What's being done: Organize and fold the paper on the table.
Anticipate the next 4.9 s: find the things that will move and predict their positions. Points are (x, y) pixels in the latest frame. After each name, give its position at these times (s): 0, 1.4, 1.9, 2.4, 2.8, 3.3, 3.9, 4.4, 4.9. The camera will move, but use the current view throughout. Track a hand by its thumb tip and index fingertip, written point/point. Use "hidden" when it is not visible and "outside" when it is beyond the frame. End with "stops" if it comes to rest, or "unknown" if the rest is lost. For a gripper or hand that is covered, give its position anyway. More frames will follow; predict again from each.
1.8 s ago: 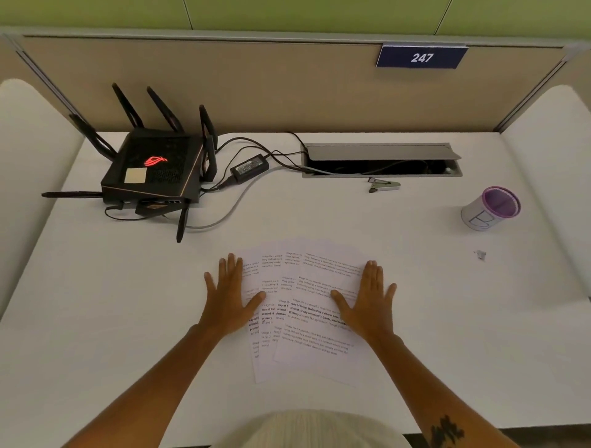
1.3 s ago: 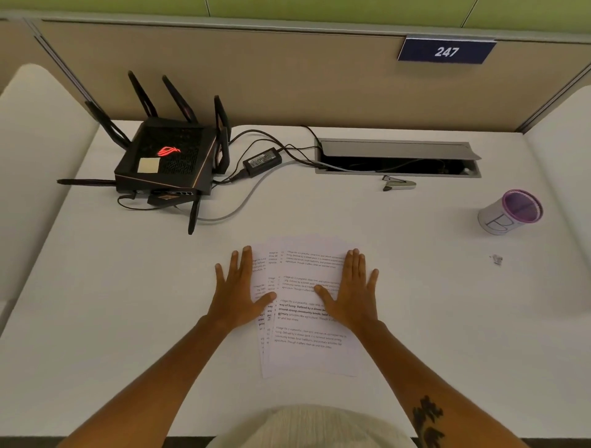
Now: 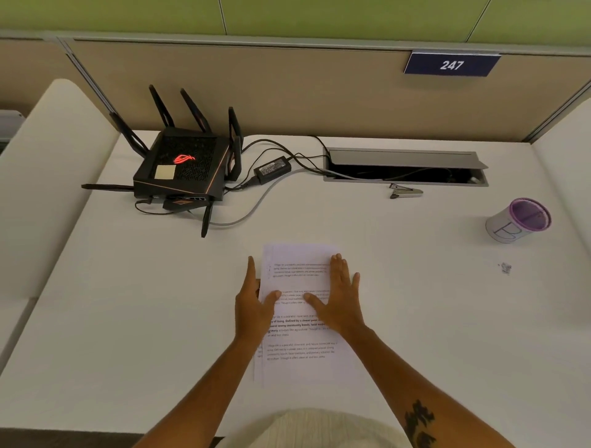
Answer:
stack of printed paper sheets: (303, 315) (331, 281) (329, 285) (283, 265) (320, 289) (323, 296) (314, 294) (311, 281) (315, 265)
left hand: (277, 290)/(248, 258) (296, 274)/(278, 255) (296, 285)/(293, 274) (254, 278)/(246, 263) (238, 278)/(231, 264) (280, 303)/(268, 295) (260, 294)/(259, 293) (274, 308)/(266, 294) (282, 270)/(271, 253)
right hand: (306, 291)/(337, 257) (358, 278)/(370, 263) (349, 292)/(355, 278) (351, 308)/(348, 287) (374, 291)/(376, 280) (367, 307)/(371, 296) (370, 302)/(369, 295) (338, 291)/(341, 274) (356, 276)/(351, 270)

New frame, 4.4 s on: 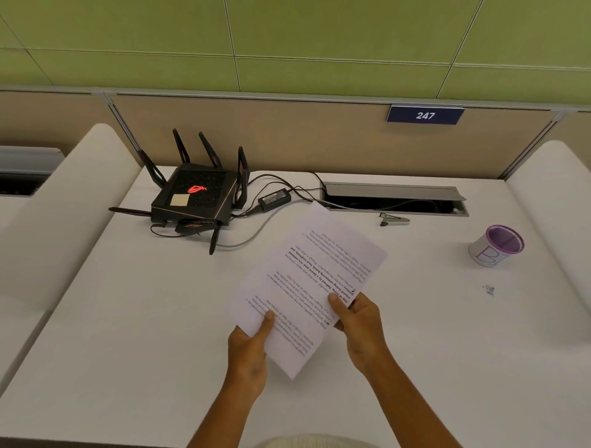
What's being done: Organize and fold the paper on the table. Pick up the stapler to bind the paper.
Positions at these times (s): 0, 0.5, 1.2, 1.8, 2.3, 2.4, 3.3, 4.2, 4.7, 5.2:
stack of printed paper sheets: (306, 288) (308, 269) (317, 291) (283, 269) (309, 292) (310, 294) (315, 315) (342, 338) (339, 320) (343, 315)
left hand: (272, 313)/(265, 302) (280, 275)/(271, 259) (288, 296)/(286, 288) (272, 298)/(263, 279) (248, 296)/(225, 275) (254, 301)/(237, 277) (256, 319)/(235, 294) (317, 286)/(322, 286) (308, 276)/(315, 277) (317, 273)/(324, 277)
right hand: (329, 298)/(332, 285) (344, 283)/(339, 276) (341, 305)/(339, 297) (337, 299)/(339, 286) (365, 292)/(363, 286) (365, 298)/(360, 291) (360, 291)/(358, 286) (355, 289)/(360, 288) (374, 253)/(373, 254) (386, 234)/(396, 212)

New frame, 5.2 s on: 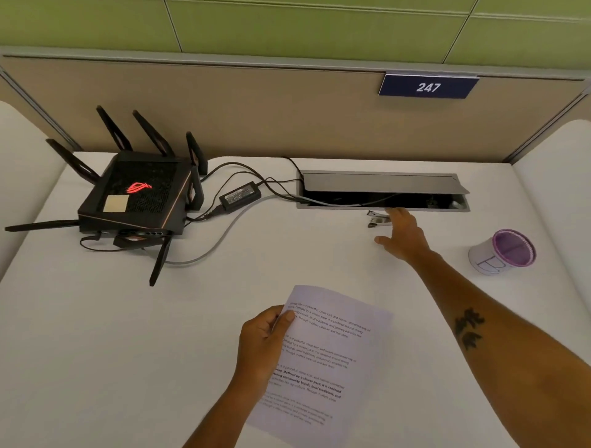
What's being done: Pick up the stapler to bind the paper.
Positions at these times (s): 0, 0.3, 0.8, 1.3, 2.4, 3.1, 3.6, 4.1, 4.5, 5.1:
stack of printed paper sheets: (319, 367) (321, 361) (305, 366) (295, 395) (280, 446) outside (279, 447) (272, 429) (278, 438) (271, 437)
small silver stapler: (381, 219) (378, 220) (366, 231) (323, 295) (291, 349) (291, 354) (292, 345) (324, 321) (285, 413) (300, 405)
left hand: (287, 310)/(296, 314) (291, 310)/(299, 311) (283, 316)/(293, 314) (274, 332)/(283, 336) (262, 364)/(267, 370) (265, 365)/(271, 367) (261, 365)/(268, 370) (244, 361)/(258, 362) (250, 361)/(259, 347) (247, 367)/(250, 341)
right hand: (375, 240)/(387, 212) (369, 233)/(376, 212) (357, 235)/(360, 228) (311, 309)/(305, 288) (282, 368)/(276, 342) (283, 361)/(271, 345) (286, 367)/(270, 330) (301, 337)/(304, 307) (245, 419)/(266, 386) (283, 399)/(284, 370)

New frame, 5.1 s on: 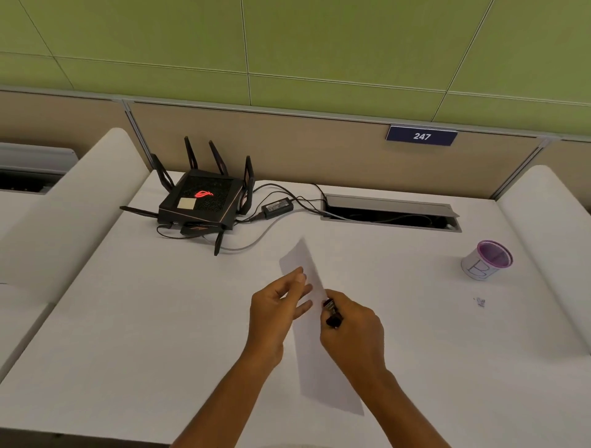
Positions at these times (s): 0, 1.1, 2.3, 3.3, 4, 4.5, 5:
stack of printed paper sheets: (312, 333) (325, 326) (311, 327) (325, 272) (317, 261) stops
small silver stapler: (332, 313) (369, 309) (373, 319) (366, 276) (353, 261) (352, 262) (376, 250)
left hand: (301, 279)/(300, 269) (289, 298)/(284, 286) (293, 324)/(295, 307) (307, 271)/(293, 243) (300, 264)/(290, 241) (299, 261)/(286, 242) (303, 281)/(288, 256)
right hand: (320, 311)/(321, 292) (340, 300)/(334, 291) (344, 311)/(351, 302) (350, 274)/(354, 269) (339, 261)/(345, 258) (336, 263)/(348, 256) (370, 253)/(375, 245)

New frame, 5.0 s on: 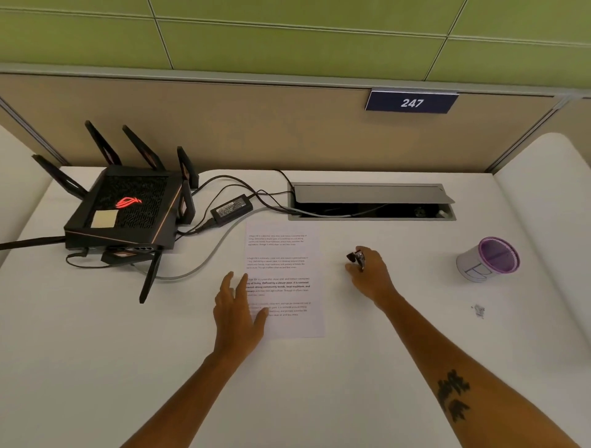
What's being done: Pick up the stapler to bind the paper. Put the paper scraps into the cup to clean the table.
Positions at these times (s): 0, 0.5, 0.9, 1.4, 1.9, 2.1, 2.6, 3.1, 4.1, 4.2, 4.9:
small silver stapler: (357, 259) (382, 232) (381, 233) (382, 234) (387, 235) stops
left hand: (269, 311)/(247, 280) (270, 336)/(250, 303) (281, 336)/(262, 303) (278, 331)/(261, 296) (280, 325)/(262, 290) (282, 328)/(264, 291) (275, 340)/(261, 295) (310, 348)/(296, 301) (434, 357)/(412, 318) stops
right hand: (350, 265)/(356, 251) (389, 243)/(380, 227) (385, 243)/(376, 227) (386, 243)/(378, 226) (381, 273)/(392, 248) (378, 292)/(389, 265) (371, 333)/(387, 301) (419, 354)/(435, 322) (509, 345)/(517, 319) (508, 345)/(516, 319) (506, 322)/(499, 302)

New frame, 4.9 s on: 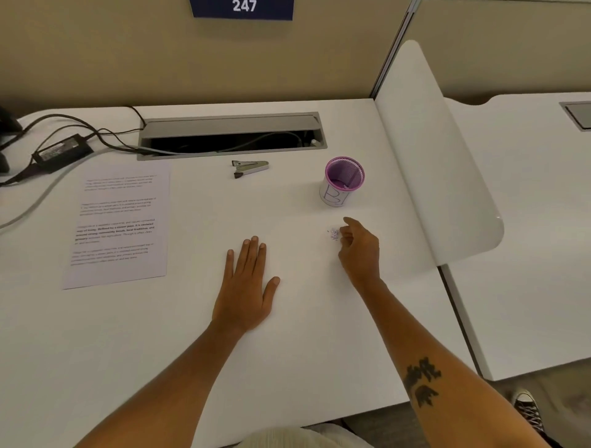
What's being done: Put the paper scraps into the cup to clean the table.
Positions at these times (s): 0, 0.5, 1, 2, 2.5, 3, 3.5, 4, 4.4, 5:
small pile of paper scraps: (333, 234) (333, 234) (333, 234) hidden hidden (351, 199) (351, 163) hidden hidden hidden
right hand: (352, 239)/(348, 221) (358, 240)/(353, 222) (355, 245)/(352, 227) (333, 240)/(326, 237) (341, 240)/(331, 236) (354, 202)/(352, 196) (353, 165)/(353, 159) (354, 168)/(351, 165) (357, 173)/(354, 166) (318, 258)/(341, 239)

